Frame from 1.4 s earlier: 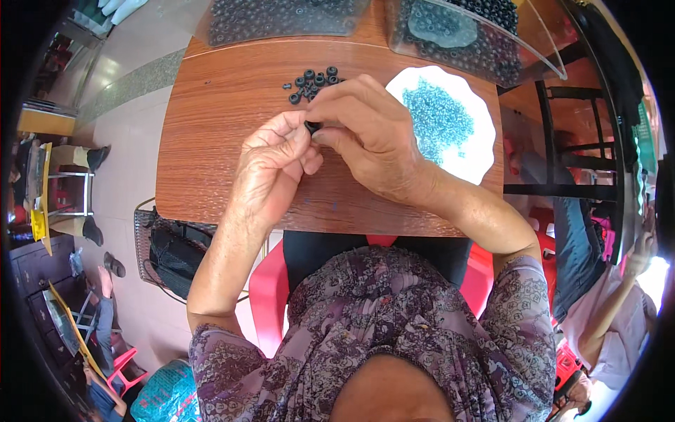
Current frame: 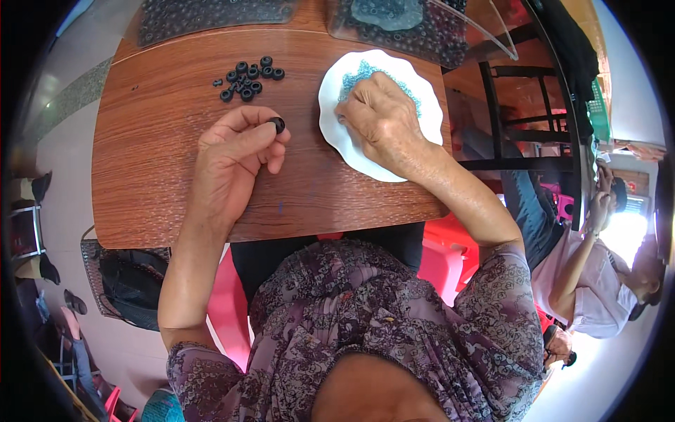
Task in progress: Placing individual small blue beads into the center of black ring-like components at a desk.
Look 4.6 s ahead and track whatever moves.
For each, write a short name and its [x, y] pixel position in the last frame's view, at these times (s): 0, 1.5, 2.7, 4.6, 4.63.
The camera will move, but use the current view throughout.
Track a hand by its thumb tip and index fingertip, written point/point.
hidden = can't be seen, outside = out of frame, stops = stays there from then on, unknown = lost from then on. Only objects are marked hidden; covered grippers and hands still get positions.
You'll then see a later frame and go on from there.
black ring component: [276, 124] [334, 113] [316, 126] [290, 129] [290, 130]
small blue bead: hidden [344, 125] [315, 143] hidden hidden
left hand: [268, 123]/[276, 118] [338, 124]/[336, 107] [316, 127]/[309, 130] [291, 136]/[291, 122] [290, 137]/[291, 123]
right hand: [352, 118]/[344, 109] [354, 130]/[349, 117] [335, 145]/[333, 137] [303, 140]/[303, 123] [302, 140]/[303, 124]

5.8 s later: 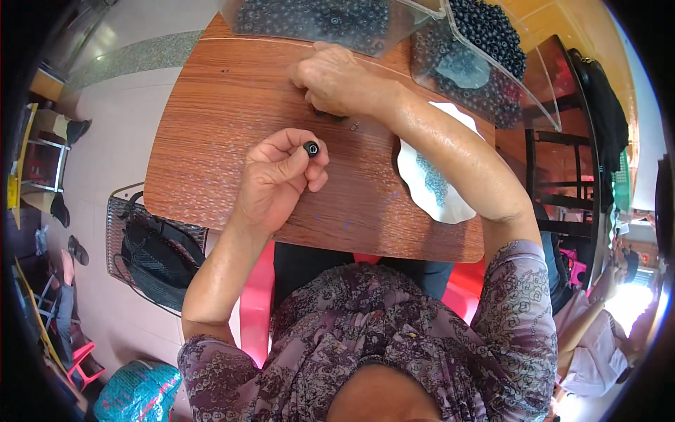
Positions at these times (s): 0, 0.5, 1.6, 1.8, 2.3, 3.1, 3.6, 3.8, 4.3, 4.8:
black ring component: [311, 149] [313, 149] [395, 161] [398, 161] [409, 162] [415, 184] [407, 172] [400, 162] hidden hidden
left hand: [301, 148]/[314, 144] [306, 147]/[317, 143] [389, 158]/[396, 154] [391, 159]/[399, 153] [408, 160]/[411, 157] [417, 186]/[416, 179] [405, 170]/[411, 167] [395, 157]/[405, 157] outside [318, 114]/[318, 90]
right hand: [314, 87]/[312, 86] [322, 95]/[326, 97] [418, 158]/[411, 153] [416, 159]/[410, 154] [426, 158]/[420, 153] [425, 180]/[405, 174] [413, 167]/[399, 163] [407, 163]/[388, 153] [447, 152]/[430, 148] [429, 156]/[415, 153]

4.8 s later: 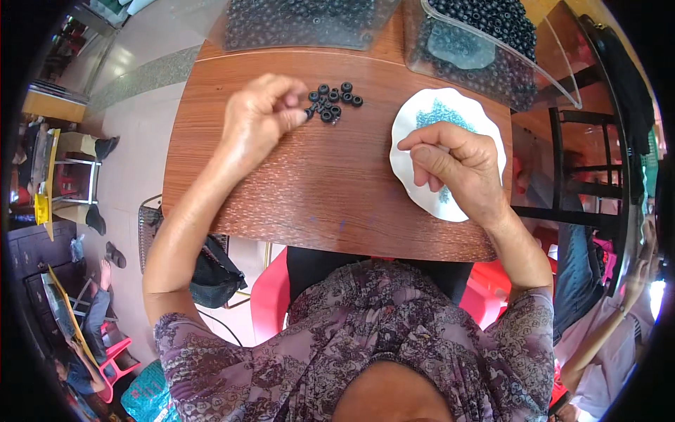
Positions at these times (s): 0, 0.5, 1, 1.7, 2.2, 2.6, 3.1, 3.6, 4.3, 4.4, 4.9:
black ring component: [308, 113] [302, 115] [332, 136] [338, 151] [316, 154] [312, 153] [322, 152] [351, 161] [367, 146] [363, 155] [361, 166]
small blue bead: hidden hidden hidden hidden [337, 121] [338, 123] [335, 150] [356, 163] [360, 165] stops
left hand: [306, 117]/[303, 93] [302, 121]/[297, 111] [317, 127]/[332, 123] [333, 148]/[341, 143] [312, 154]/[319, 151] [308, 153]/[317, 149] [319, 152]/[326, 143] [350, 163]/[356, 153] [360, 145]/[372, 141] [355, 151]/[367, 149] [353, 166]/[364, 162]
right hand: [417, 149]/[403, 148] [388, 154]/[377, 152] [355, 138]/[344, 126] [355, 140]/[345, 131] [358, 116]/[350, 108] [351, 117]/[343, 113] [351, 149]/[350, 137] [367, 160]/[373, 156] [377, 147]/[387, 149] [374, 162]/[384, 166] [413, 129]/[413, 122]

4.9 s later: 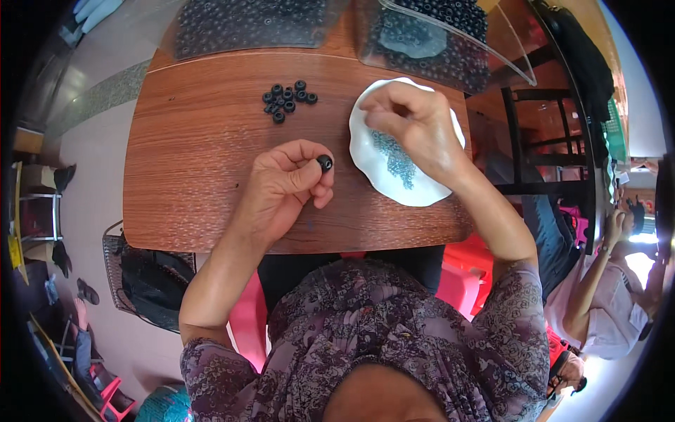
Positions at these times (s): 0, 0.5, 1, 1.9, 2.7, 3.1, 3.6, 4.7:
black ring component: [325, 162] [327, 175] [326, 177] [326, 175] [317, 152] [327, 159] [346, 159] [344, 171]
small black plug: [268, 109] hidden hidden hidden [335, 133] [339, 160] [354, 162] hidden
small blue bead: [327, 164] [328, 177] [327, 177] [326, 177] [319, 154] hidden hidden hidden
left hand: [316, 163]/[326, 159] [319, 175]/[329, 170] [318, 175]/[327, 171] [317, 172]/[327, 171] [309, 152]/[320, 147] [317, 157]/[327, 153] [336, 155]/[346, 153] [340, 169]/[349, 161]
right hand: [373, 121]/[372, 114] [294, 98]/[286, 91] [266, 113]/[266, 107] [279, 99]/[271, 96] [341, 131]/[335, 122] [348, 165]/[342, 149] [359, 169]/[349, 146] [353, 187]/[333, 161]

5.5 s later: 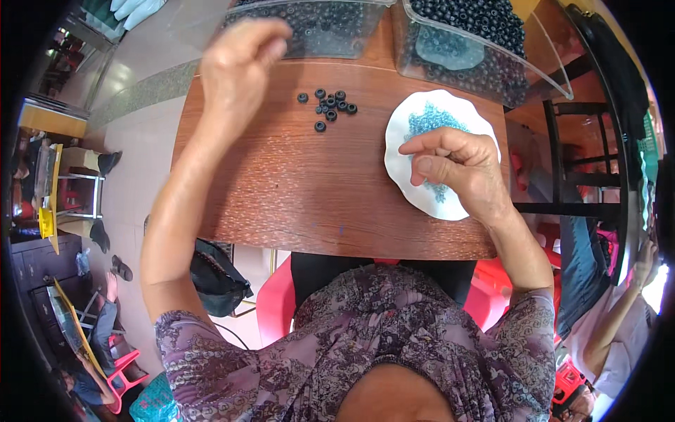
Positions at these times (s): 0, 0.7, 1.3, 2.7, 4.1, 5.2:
black ring component: [303, 97] [319, 115] [379, 153] [351, 171] [346, 172] [345, 173]
left hand: [282, 40]/[282, 33] [316, 118]/[321, 112] [366, 144]/[379, 148] [342, 165]/[358, 165] [336, 169]/[351, 167] [333, 169]/[351, 167]
right hand: [417, 167]/[407, 153] [385, 157]/[374, 142] [390, 161]/[384, 141] [462, 197]/[448, 185] [448, 192]/[449, 187] [472, 198]/[451, 190]

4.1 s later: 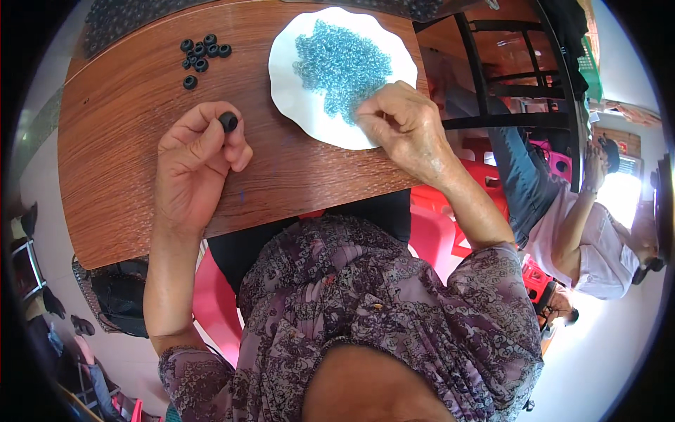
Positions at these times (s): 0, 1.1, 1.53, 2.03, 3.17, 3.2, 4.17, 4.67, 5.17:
right hand: [364, 118]/[363, 112] [394, 120]/[367, 115] [397, 113]/[384, 105] [387, 115]/[378, 107] [379, 109]/[378, 104] [380, 108]/[378, 103] [381, 108]/[371, 96] [371, 114]/[365, 99] [358, 114]/[358, 101]

